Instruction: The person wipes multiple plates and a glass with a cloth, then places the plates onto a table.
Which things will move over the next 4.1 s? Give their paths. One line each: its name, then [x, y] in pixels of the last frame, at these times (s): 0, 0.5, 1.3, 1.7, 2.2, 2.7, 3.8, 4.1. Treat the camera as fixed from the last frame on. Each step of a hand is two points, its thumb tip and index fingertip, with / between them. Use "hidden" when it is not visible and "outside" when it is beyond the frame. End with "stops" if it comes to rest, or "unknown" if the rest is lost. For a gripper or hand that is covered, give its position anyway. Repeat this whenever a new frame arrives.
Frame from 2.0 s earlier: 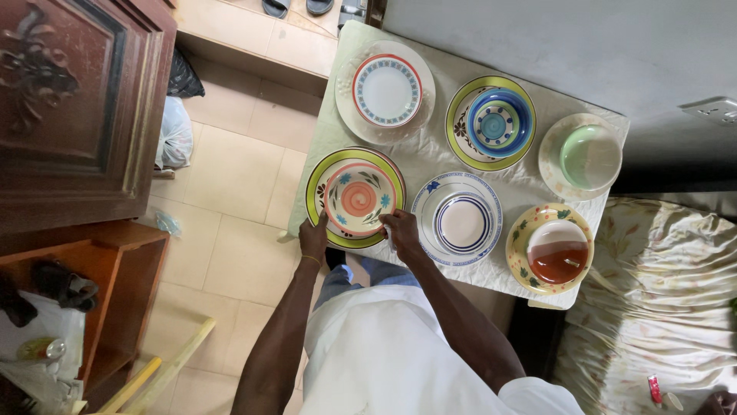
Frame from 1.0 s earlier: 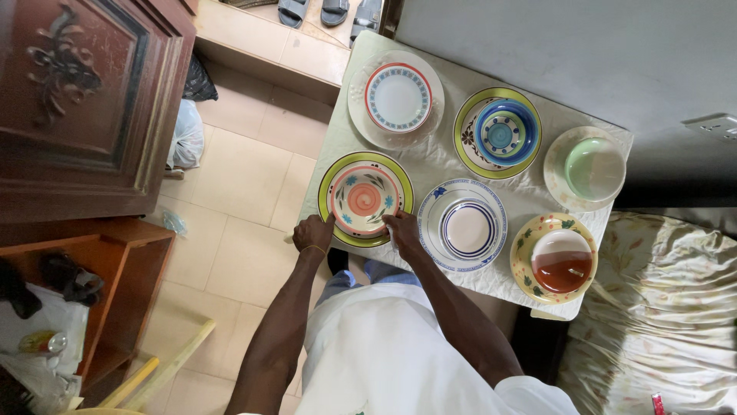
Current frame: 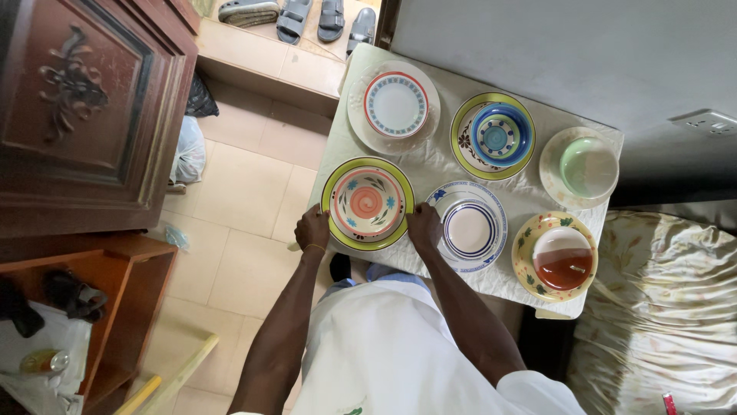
white wiping cloth: hidden [384, 242] [357, 273] [395, 295] [420, 333] [420, 390] outside outside
pink floral bowl: [366, 203] [378, 218] stops
green-rimmed floral plate: [367, 204] [379, 218] stops
left hand: [327, 212]/[323, 211] [351, 238]/[349, 230] [344, 280]/[339, 274] [387, 299]/[388, 294] [392, 343]/[393, 341] [407, 388]/[403, 376] outside outside
right hand: [411, 213]/[417, 209] [390, 237]/[388, 215] [363, 285]/[365, 275] [399, 306]/[403, 294] [440, 310]/[433, 298] [415, 362]/[410, 341] outside outside

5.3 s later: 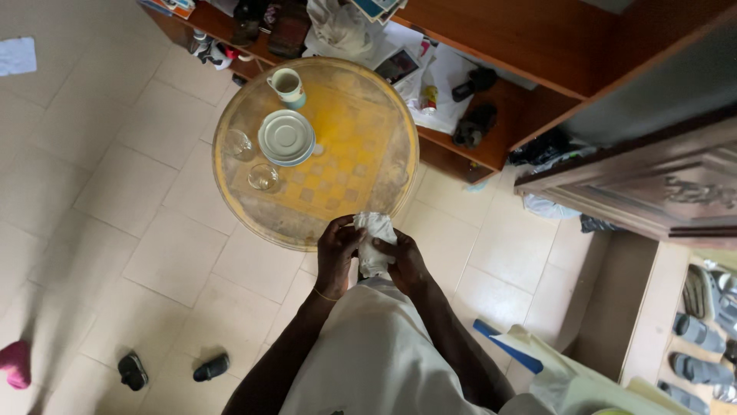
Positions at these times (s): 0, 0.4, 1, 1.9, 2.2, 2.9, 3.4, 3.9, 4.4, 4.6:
clear drinking glass: [264, 178] [264, 178] [264, 178] [264, 178] [264, 178] [264, 178] [264, 178] [257, 173] [291, 216] [323, 227]
white wiping cloth: [374, 242] [363, 207] [301, 177] [281, 122] [275, 122] [270, 114] [272, 126] [263, 136] [313, 188] [342, 190]
left hand: [363, 232]/[358, 220] [335, 214]/[334, 205] [271, 165]/[281, 175] [232, 77]/[232, 74] [241, 83]/[235, 71] [253, 88]/[247, 74] [220, 108]/[194, 77] [246, 143]/[210, 106] [278, 193]/[249, 160] [299, 200]/[279, 166]
right hand: [375, 241]/[371, 229] [365, 208]/[357, 196] [303, 170]/[298, 165] [287, 117]/[281, 115] [279, 117]/[278, 114] [270, 107]/[273, 104] [273, 121]/[274, 118] [259, 138]/[261, 133] [312, 188]/[312, 185] [359, 184]/[342, 179]

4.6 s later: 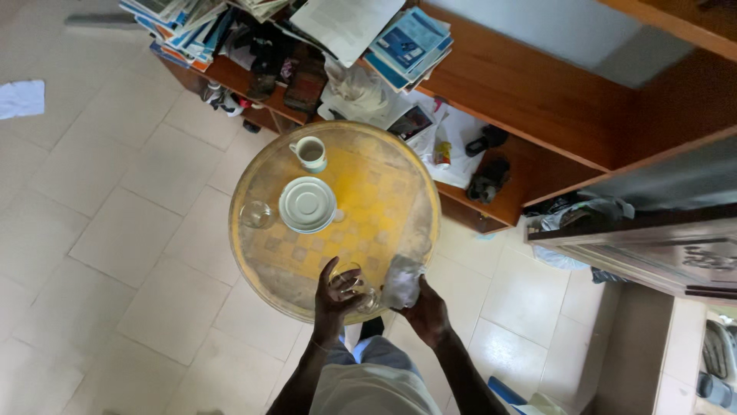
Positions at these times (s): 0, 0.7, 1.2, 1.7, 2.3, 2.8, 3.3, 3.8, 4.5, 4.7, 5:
clear drinking glass: [357, 293] [410, 265] [423, 264] [424, 273] [403, 264] [403, 280] [403, 289] [405, 281] [389, 284] [385, 297] [389, 294]
white wiping cloth: [402, 282] [473, 309] [468, 352] [477, 364] [429, 355] [440, 348] [441, 355] [408, 376] [361, 364] [389, 349] [351, 381]
left hand: [363, 297]/[338, 258] [444, 282]/[446, 262] [464, 298]/[475, 283] [470, 299]/[481, 284] [410, 284]/[439, 281] [406, 304]/[437, 303] [408, 311]/[433, 311] [403, 312]/[430, 312] [365, 293]/[398, 307] [362, 301]/[395, 317] [372, 310]/[397, 318]
right hand: [421, 279]/[400, 270] [472, 320]/[474, 298] [487, 360]/[486, 350] [493, 359]/[493, 360] [442, 355]/[442, 344] [444, 353]/[444, 335] [442, 358]/[446, 348] [415, 394]/[412, 374] [359, 377]/[366, 358] [392, 363]/[398, 342] [364, 390]/[365, 378]

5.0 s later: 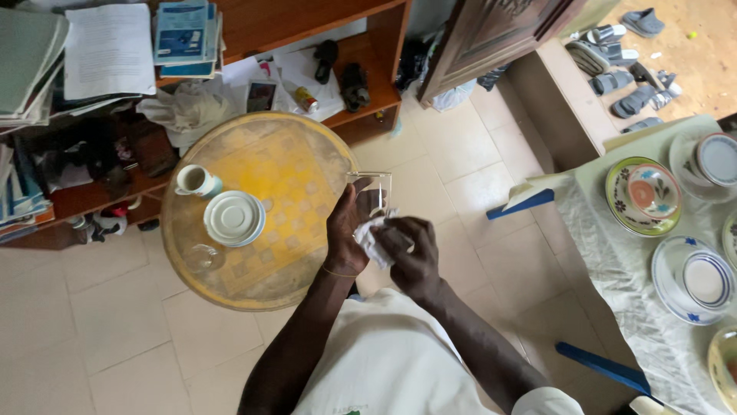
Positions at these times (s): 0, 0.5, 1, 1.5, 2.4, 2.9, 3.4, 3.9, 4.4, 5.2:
clear drinking glass: [370, 203] [425, 227] [471, 240] [498, 246] [524, 239] [509, 229] [535, 251] [568, 251] [583, 255] [597, 228]
white wiping cloth: [374, 240] [436, 223] [482, 258] [495, 288] [521, 275] [511, 261] [563, 255] [559, 287] [584, 285] [610, 265]
left hand: [346, 185]/[371, 178] [403, 204]/[431, 201] [457, 223]/[474, 220] [485, 219]/[506, 225] [515, 209]/[533, 225] [507, 205]/[516, 218] [537, 217]/[555, 237] [559, 221]/[579, 242] [579, 221]/[590, 236] [602, 200]/[599, 213]
right hand: [390, 240]/[379, 224] [446, 235]/[443, 208] [483, 266]/[487, 247] [489, 300]/[501, 277] [514, 284]/[529, 268] [513, 267]/[527, 252] [557, 260]/[579, 241] [550, 303]/[570, 283] [580, 295]/[601, 276] [605, 274]/[626, 256]

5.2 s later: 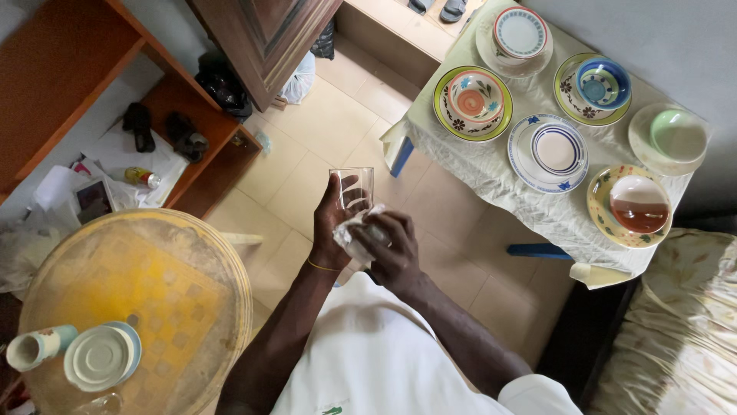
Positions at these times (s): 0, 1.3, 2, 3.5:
clear drinking glass: [354, 198] [291, 153] [344, 156] [381, 159]
white wiping cloth: [358, 235] [296, 146] [353, 145] [411, 171]
left hand: [328, 178]/[355, 180] [265, 120]/[304, 125] [329, 123]/[364, 133] [380, 163]/[374, 143]
right hand: [370, 241]/[356, 223] [306, 154]/[293, 130] [359, 155]/[353, 126] [415, 172]/[408, 154]

